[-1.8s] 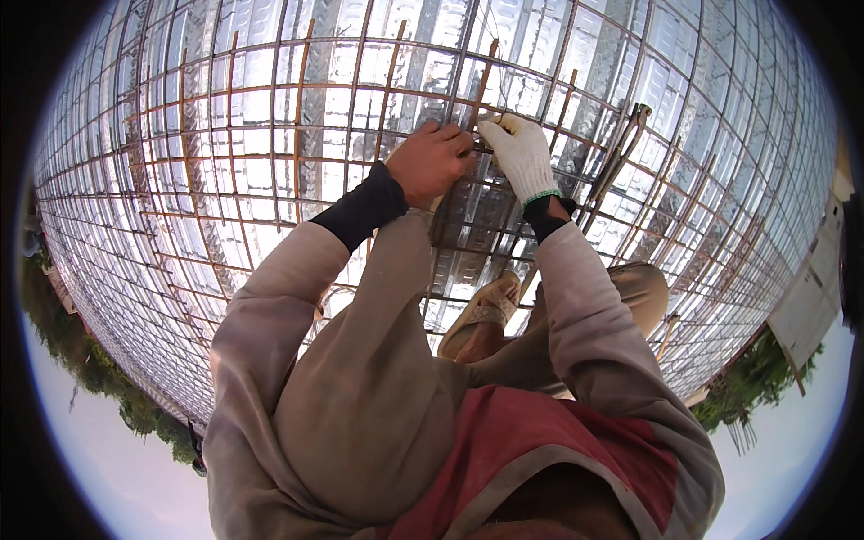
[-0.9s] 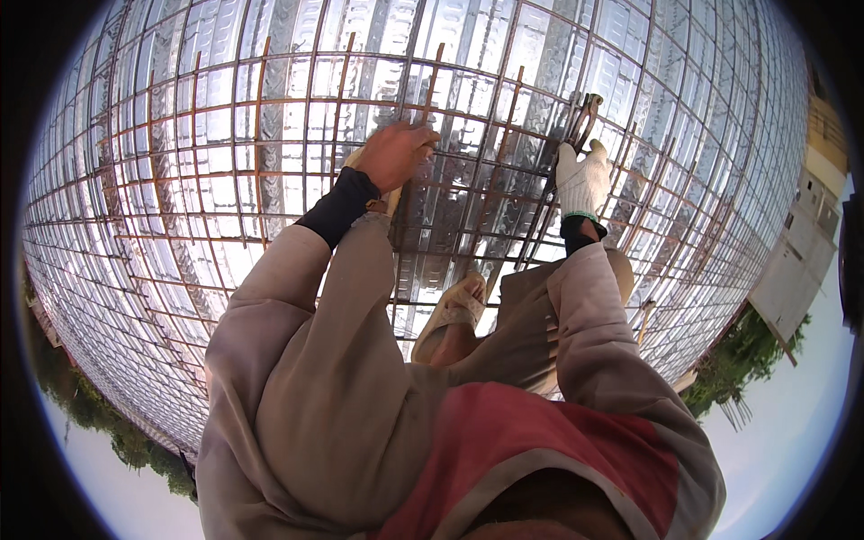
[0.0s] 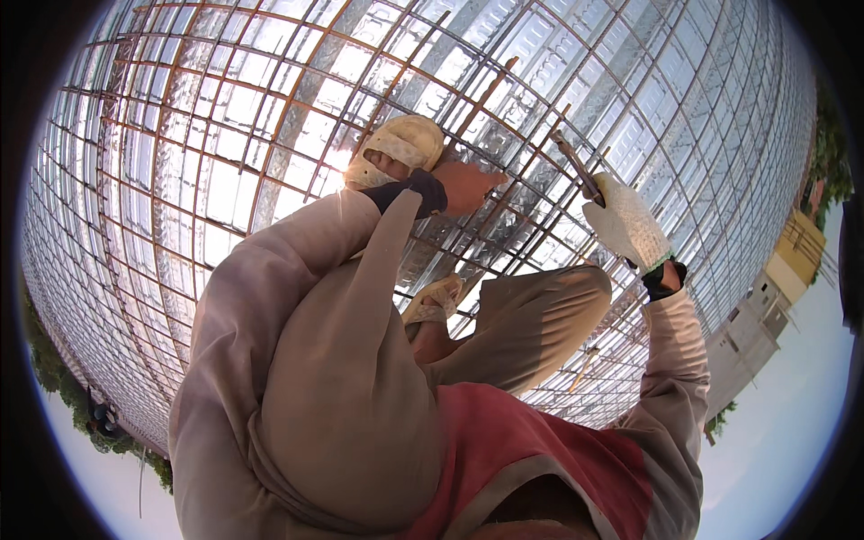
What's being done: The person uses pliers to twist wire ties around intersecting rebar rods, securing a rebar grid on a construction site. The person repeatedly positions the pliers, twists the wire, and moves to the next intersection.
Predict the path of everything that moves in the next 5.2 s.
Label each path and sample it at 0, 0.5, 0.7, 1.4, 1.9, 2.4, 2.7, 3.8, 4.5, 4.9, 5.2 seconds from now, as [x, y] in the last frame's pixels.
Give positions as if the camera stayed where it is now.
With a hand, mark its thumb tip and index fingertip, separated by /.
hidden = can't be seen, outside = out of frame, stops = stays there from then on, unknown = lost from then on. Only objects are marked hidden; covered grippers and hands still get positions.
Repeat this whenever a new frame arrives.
steel tying pliers: [582, 173] [501, 171] [498, 165] [493, 159] [493, 167] [492, 172] [499, 183] [503, 166] [475, 171] [477, 168] [492, 173]
left hand: [478, 197]/[485, 186] [463, 210]/[475, 199] [472, 208]/[485, 196] [476, 204]/[484, 196] [426, 152]/[439, 123] [296, 120]/[273, 95] [296, 122]/[274, 96] [300, 128]/[279, 96] [298, 125]/[274, 95] [440, 183]/[433, 184] [493, 201]/[489, 219]
right hand: [594, 206]/[597, 195] [530, 203]/[527, 177] [523, 194]/[526, 166] [518, 189]/[527, 155] [517, 191]/[522, 179] [498, 198]/[513, 183] [505, 194]/[507, 208] [533, 179]/[543, 169] [515, 168]/[536, 171] [525, 161]/[541, 166] [525, 159]/[540, 164]

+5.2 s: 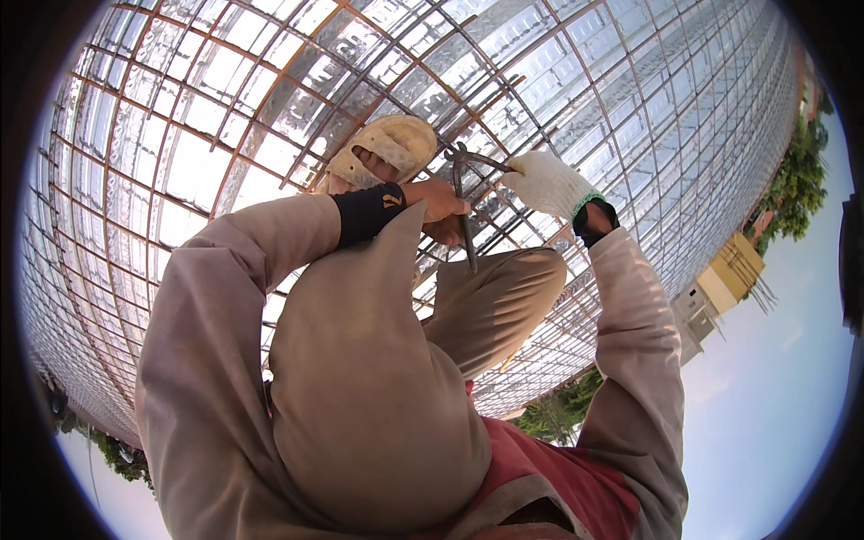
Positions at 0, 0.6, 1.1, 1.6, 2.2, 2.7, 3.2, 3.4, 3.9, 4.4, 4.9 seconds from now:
steel tying pliers: [471, 181] [479, 171] [473, 168] [473, 169] [487, 166] [483, 171] [486, 181] [465, 167] [474, 183] [475, 196] [485, 191]
left hand: [468, 208]/[460, 222] [492, 183]/[498, 199] [489, 192]/[494, 202] [344, 120]/[346, 104] [186, 149]/[164, 133] [197, 143]/[175, 127] [199, 143]/[177, 126] stops
right hand: [507, 176]/[517, 179] [505, 214]/[523, 173] [503, 208]/[514, 180] [508, 222]/[514, 198] [520, 206]/[527, 195] [498, 200]/[513, 201] [506, 209]/[521, 199] [518, 192]/[525, 178] [507, 208]/[522, 196] [495, 195]/[503, 216] [508, 199]/[494, 215]

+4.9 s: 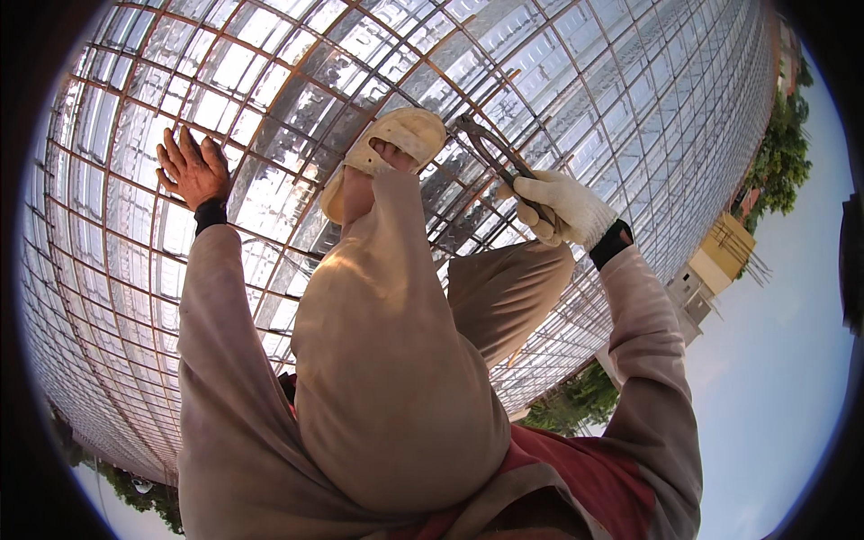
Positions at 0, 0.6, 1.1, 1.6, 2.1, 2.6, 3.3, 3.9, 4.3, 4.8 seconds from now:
steel tying pliers: [505, 165] [541, 158] [584, 177] [585, 199] [547, 183] stops
thin tie wire: hidden hidden [561, 90] [600, 68] [515, 42] hidden hidden hidden hidden [499, 59]
left hand: [207, 138]/[183, 122] [236, 102]/[234, 84] [498, 87]/[504, 84] outside/[571, 2] [498, 28]/[514, 31] [502, 111]/[499, 108] [441, 53]/[451, 43] [456, 45]/[474, 31] [443, 87]/[459, 75] [499, 50]/[496, 49]
right hand: [519, 178]/[506, 195] [546, 185]/[514, 189] [567, 213]/[533, 176] [575, 260]/[524, 196] [537, 207]/[546, 186] [544, 127]/[535, 114] [573, 110]/[586, 106] [575, 115]/[590, 109] [570, 127]/[588, 118] [579, 130]/[597, 123]

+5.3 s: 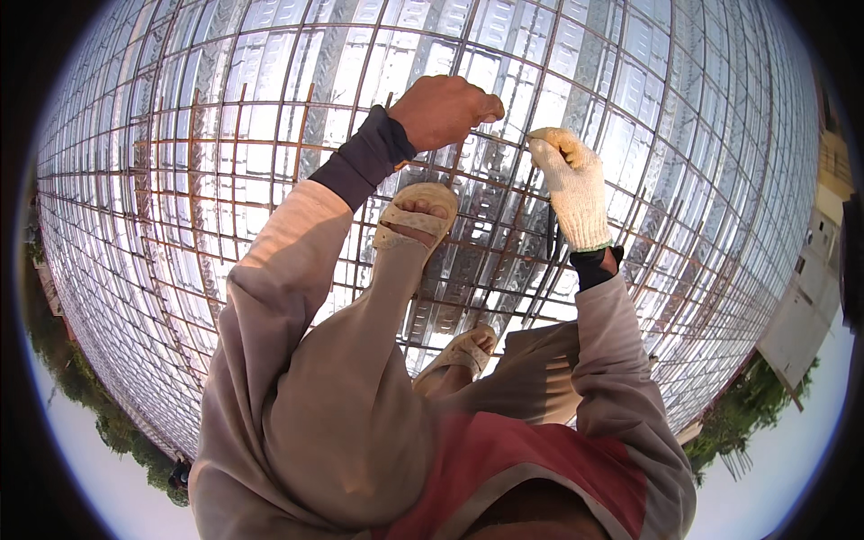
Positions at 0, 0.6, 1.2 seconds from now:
thin tie wire: [514, 130] [488, 185] [488, 182]
left hand: [482, 117]/[491, 112] [447, 166]/[469, 161] [423, 162]/[440, 160]
right hand: [534, 144]/[527, 141] [506, 206]/[498, 194] [525, 192]/[516, 184]

